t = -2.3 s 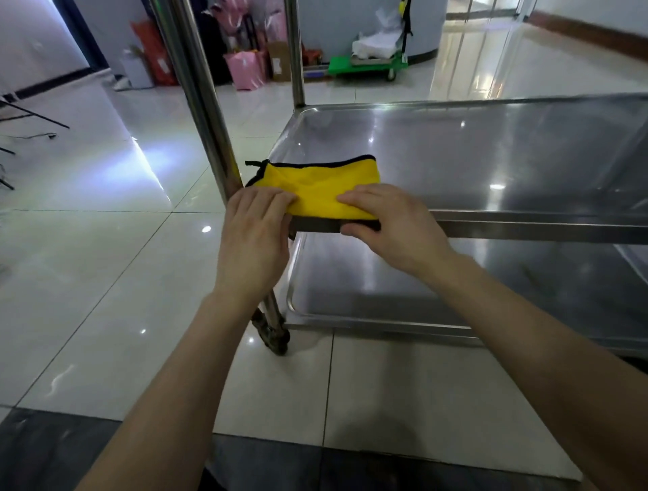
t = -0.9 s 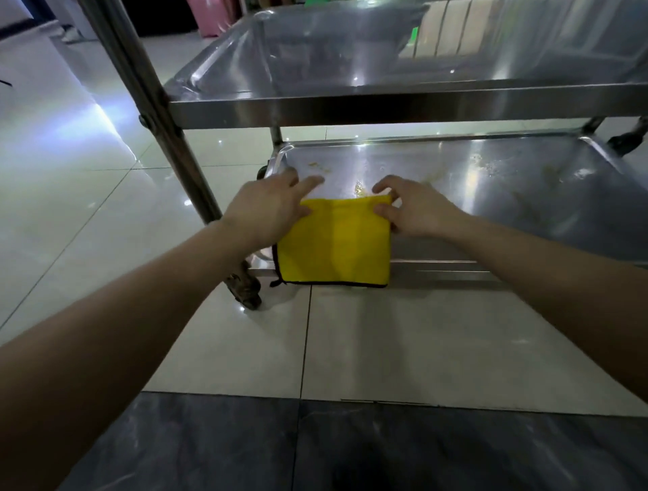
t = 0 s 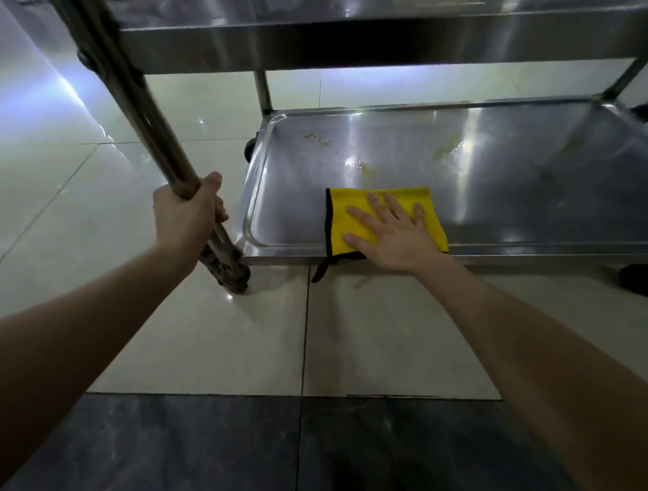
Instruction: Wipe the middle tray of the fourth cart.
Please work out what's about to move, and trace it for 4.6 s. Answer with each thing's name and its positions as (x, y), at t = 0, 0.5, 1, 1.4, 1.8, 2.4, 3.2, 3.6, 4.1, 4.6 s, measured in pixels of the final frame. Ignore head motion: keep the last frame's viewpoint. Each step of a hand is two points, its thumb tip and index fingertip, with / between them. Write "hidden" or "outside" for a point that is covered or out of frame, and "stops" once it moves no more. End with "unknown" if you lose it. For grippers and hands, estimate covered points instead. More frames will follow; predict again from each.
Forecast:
yellow cloth with black trim: (383, 221) (319, 188) (361, 220) (326, 184) (284, 200) (414, 220) (358, 174) (384, 208) (413, 215) (516, 206)
left hand: (215, 176)/(217, 194) (209, 177)/(210, 198) (212, 183)/(211, 197) (209, 185)/(208, 202) (210, 185)/(209, 204) (253, 205)/(237, 240) (355, 256)/(323, 208) (356, 261)/(324, 220) (373, 266)/(354, 208) (492, 243)/(429, 184)
right hand: (347, 234)/(352, 204) (281, 199)/(288, 175) (325, 232)/(331, 202) (288, 192)/(297, 169) (245, 211)/(255, 185) (378, 234)/(380, 205) (324, 182)/(332, 159) (351, 222)/(350, 196) (412, 227)/(405, 197) (511, 216)/(513, 189)

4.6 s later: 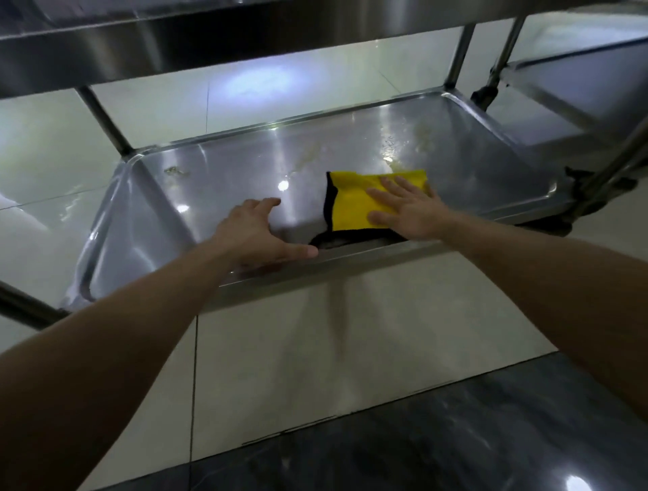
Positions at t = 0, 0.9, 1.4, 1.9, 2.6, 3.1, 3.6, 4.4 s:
yellow cloth with black trim: (377, 202) (370, 186) (296, 200) (419, 177) (399, 169) (481, 167) (401, 211) (363, 183)
left hand: (325, 253)/(282, 199) (287, 275)/(259, 229) (289, 278)/(261, 226) (366, 251)/(333, 184) (368, 255)/(332, 203) (374, 253)/(334, 203) (358, 256)/(319, 195) (362, 249)/(314, 220)
right hand: (372, 213)/(373, 186) (340, 194)/(345, 170) (267, 221)/(265, 197) (386, 188)/(390, 164) (368, 182)/(368, 161) (453, 174)/(454, 153) (386, 233)/(373, 207) (335, 201)/(332, 177)

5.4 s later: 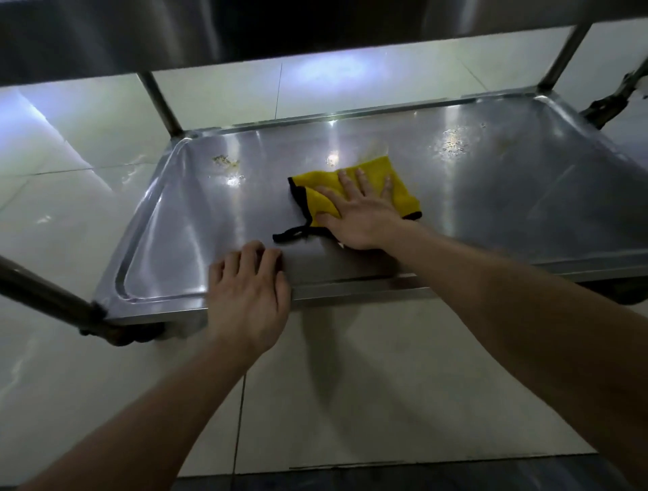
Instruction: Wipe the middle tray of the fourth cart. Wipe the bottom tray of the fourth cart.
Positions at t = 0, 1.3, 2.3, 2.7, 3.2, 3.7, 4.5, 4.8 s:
yellow cloth with black trim: (351, 195) (245, 209) (317, 287) (256, 274) (161, 306) outside hidden hidden
left hand: (277, 274)/(270, 263) (4, 250)/(6, 249) (124, 355)/(116, 360) (158, 308)/(179, 202) (78, 290)/(71, 279) outside unknown
right hand: (318, 213)/(321, 183) (200, 228)/(215, 198) (338, 315)/(290, 292) (299, 301)/(237, 207) (266, 252)/(247, 268) (8, 400)/(38, 375) unknown

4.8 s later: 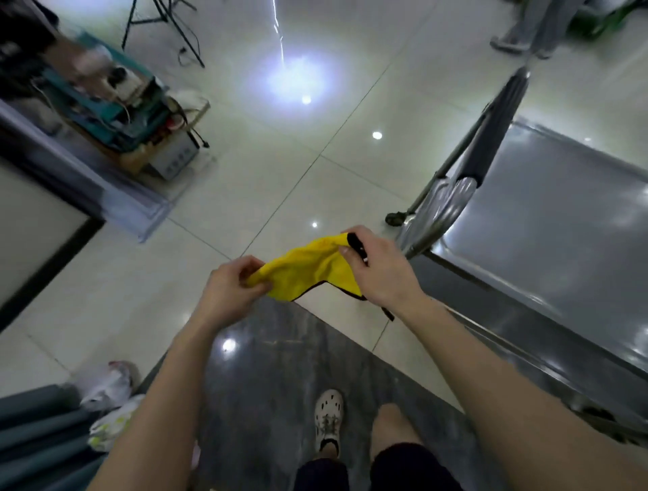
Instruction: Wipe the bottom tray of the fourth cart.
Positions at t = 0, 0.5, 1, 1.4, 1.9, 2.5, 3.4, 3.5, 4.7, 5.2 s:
yellow cloth with black trim: (309, 267) (343, 117) (378, 11) outside (582, 17) outside outside outside (553, 268) (532, 289)
left hand: (269, 288)/(268, 278) (333, 87)/(327, 82) outside outside outside outside outside outside (569, 280)/(564, 286) (575, 294)/(578, 295)
right hand: (343, 246)/(344, 239) (388, 133)/(387, 121) (394, 2)/(396, 7) outside (593, 14)/(588, 19) outside outside outside (545, 262)/(539, 267) (549, 290)/(542, 305)

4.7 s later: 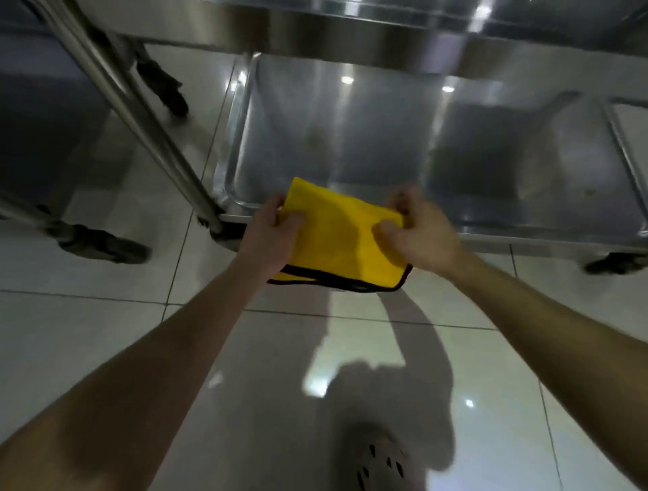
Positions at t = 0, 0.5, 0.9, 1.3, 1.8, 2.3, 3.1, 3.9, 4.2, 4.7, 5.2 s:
yellow cloth with black trim: (339, 238) (350, 194) (346, 192) (358, 136) (272, 134) (349, 186) (293, 111) (389, 197) (406, 206) (402, 206) (403, 123)
left hand: (301, 212)/(299, 208) (260, 210)/(245, 225) (201, 131)/(192, 143) (180, 135)/(189, 159) (186, 139)/(192, 172) (191, 144)/(193, 158) (189, 153)/(193, 178) (187, 130)/(179, 154) (330, 225)/(308, 245) (318, 190)/(304, 168) (321, 189)/(303, 164)
right hand: (382, 222)/(387, 208) (315, 205)/(317, 177) (307, 208)/(311, 175) (320, 143)/(332, 117) (236, 149)/(241, 119) (316, 204)/(319, 171) (255, 119)/(267, 95) (355, 205)/(364, 176) (378, 201)/(384, 172) (380, 219)/(366, 183) (362, 116)/(386, 93)

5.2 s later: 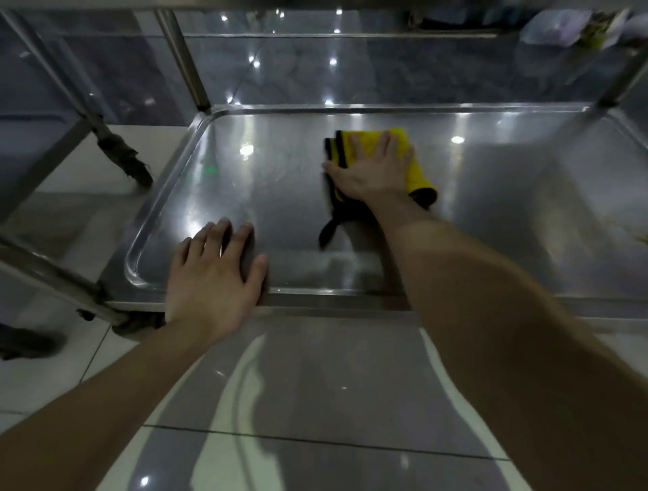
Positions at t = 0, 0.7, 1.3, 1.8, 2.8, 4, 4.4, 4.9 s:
yellow cloth with black trim: (378, 169) (289, 159) (398, 207) (470, 202) (570, 260) (495, 242) (623, 273) (571, 170)
left hand: (260, 254)/(245, 223) (263, 256)/(245, 225) (263, 254)/(248, 223) (263, 255)/(247, 223) (434, 251)/(422, 223) (445, 253)/(424, 224) stops
right hand: (324, 164)/(355, 139) (243, 166)/(252, 137) (352, 205)/(359, 173) (430, 201)/(432, 171) (539, 270)/(513, 230) (452, 246)/(452, 203) (581, 271)/(574, 227) (530, 163)/(533, 141)

